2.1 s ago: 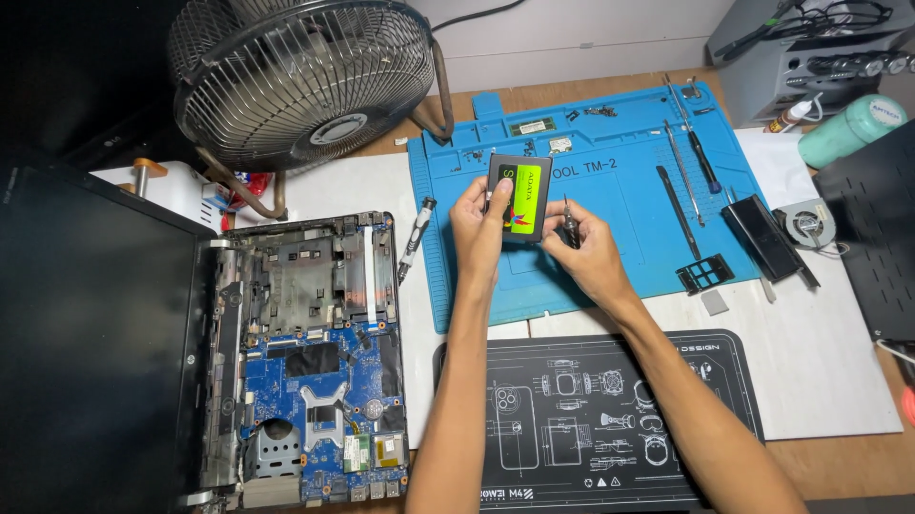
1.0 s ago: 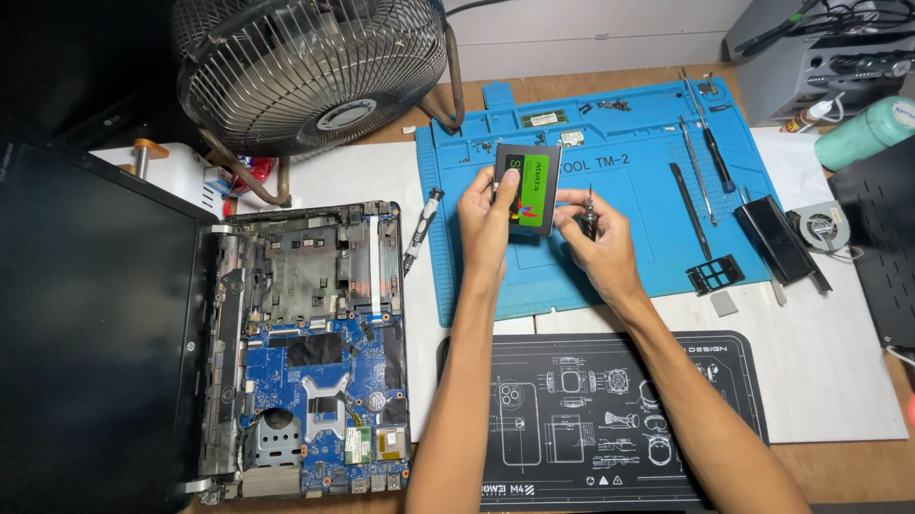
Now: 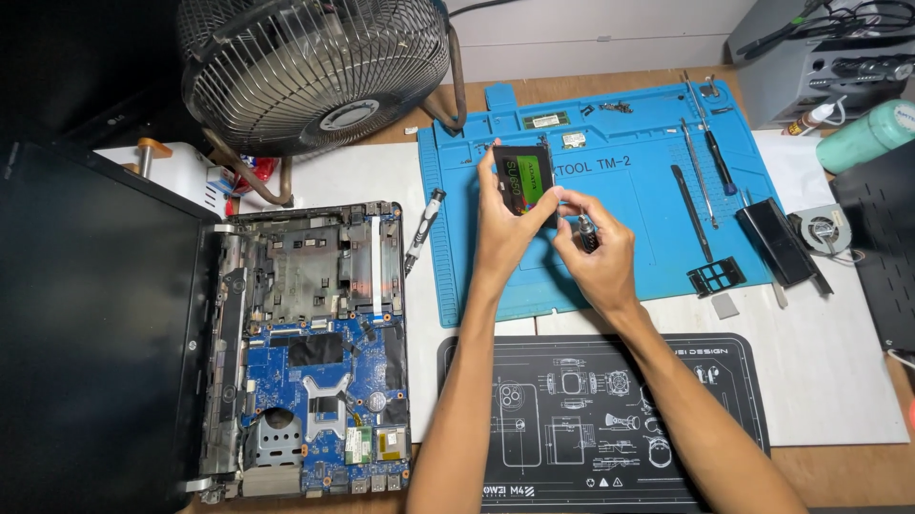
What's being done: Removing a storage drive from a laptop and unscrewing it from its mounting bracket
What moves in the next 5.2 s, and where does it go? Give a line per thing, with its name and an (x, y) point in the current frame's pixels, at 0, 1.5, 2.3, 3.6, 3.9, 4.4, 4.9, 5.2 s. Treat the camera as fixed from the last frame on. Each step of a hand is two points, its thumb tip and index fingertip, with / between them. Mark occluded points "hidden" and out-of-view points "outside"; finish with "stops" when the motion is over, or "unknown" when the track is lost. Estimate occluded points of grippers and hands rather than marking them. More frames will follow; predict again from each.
black SSD with green label: (526, 180) (527, 179) (528, 181) (521, 177) (529, 176) (538, 177) (550, 175) (537, 174)
black and metal drive mounting bracket: (550, 166) (551, 165) (553, 167) (540, 167) (544, 172) (555, 179) (574, 167) (589, 162)
small black precision screwdriver: (585, 234) (582, 235) (583, 235) (594, 221) (588, 220) (589, 216) (603, 209) (604, 227)
left hand: (562, 191)/(505, 140) (567, 198)/(502, 138) (564, 200)/(502, 136) (554, 192)/(506, 144) (556, 194)/(513, 142) (551, 193)/(519, 136) (547, 176)/(545, 145) (516, 171)/(528, 158)
right hand: (562, 224)/(557, 195) (567, 232)/(561, 198) (567, 230)/(560, 196) (567, 211)/(552, 195) (562, 215)/(549, 191) (568, 217)/(554, 190) (582, 203)/(576, 181) (601, 188)/(583, 171)

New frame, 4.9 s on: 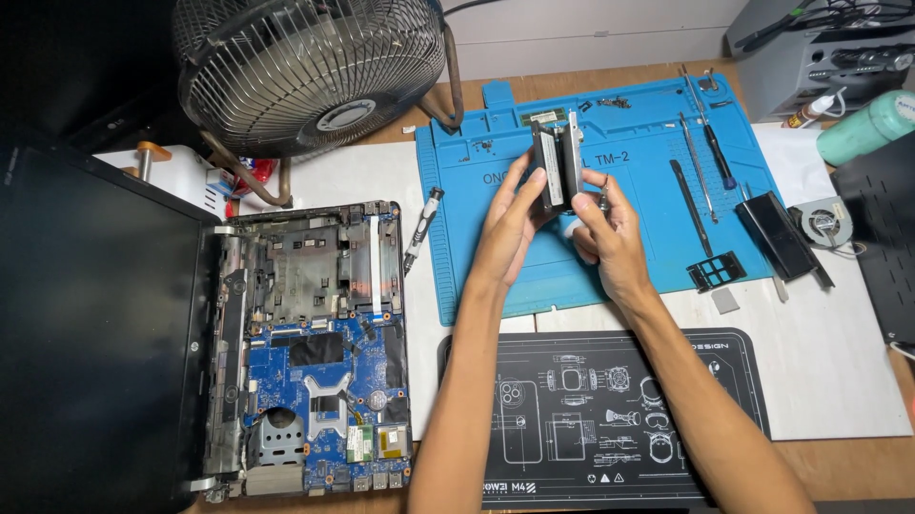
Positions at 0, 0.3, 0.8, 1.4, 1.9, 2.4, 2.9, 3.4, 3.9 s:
black SSD with green label: (546, 171) (534, 170) (553, 166) (563, 165) (553, 168) (543, 161) (543, 160) (535, 155) (533, 154)
black and metal drive mounting bracket: (570, 163) (585, 157) (602, 155) (599, 184) (581, 190) (570, 184) (570, 183) (565, 183) (560, 183)
small black precision screwdriver: (600, 204) (601, 223) (607, 216) (600, 225) (603, 216) (599, 219) (597, 231) (596, 233) (590, 229)
left hand: (543, 172)/(541, 141) (512, 168)/(525, 154) (549, 185)/(537, 170) (550, 187)/(541, 162) (546, 185)/(537, 169) (538, 178)/(530, 166) (539, 176)/(529, 165) (531, 174)/(524, 161) (531, 171)/(523, 159)
right hand: (578, 199)/(573, 177) (597, 183)/(579, 167) (633, 164)/(580, 164) (636, 168)/(567, 177) (611, 159)/(579, 188) (607, 176)/(593, 198) (601, 181)/(590, 195) (595, 185)/(581, 196) (589, 194)/(572, 198)

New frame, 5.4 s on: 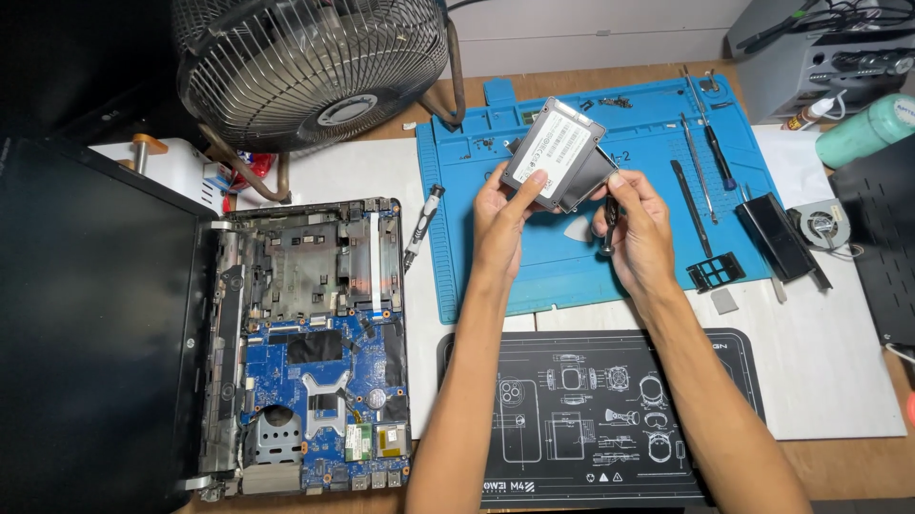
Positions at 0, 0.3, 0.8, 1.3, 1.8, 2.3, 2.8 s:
black SSD with green label: (553, 151) (536, 151) (532, 152) (542, 163) (553, 172) (554, 178) (585, 176)
black and metal drive mounting bracket: (583, 176) (569, 172) (565, 173) (567, 189) (568, 204) (567, 211) (590, 214)
small black precision screwdriver: (610, 221) (628, 211) (632, 204) (617, 212) (602, 221) (589, 228) (616, 232)
left hand: (546, 174)/(536, 157) (534, 169)/(521, 155) (529, 170)/(517, 155) (543, 177)/(531, 170) (554, 181)/(537, 179) (561, 187)/(538, 182) (580, 188)/(562, 186)
right hand: (613, 177)/(604, 180) (638, 170)/(634, 172) (661, 165)/(630, 173) (629, 176)/(618, 191) (546, 217)/(576, 175) (536, 228)/(563, 182) (568, 228)/(596, 186)

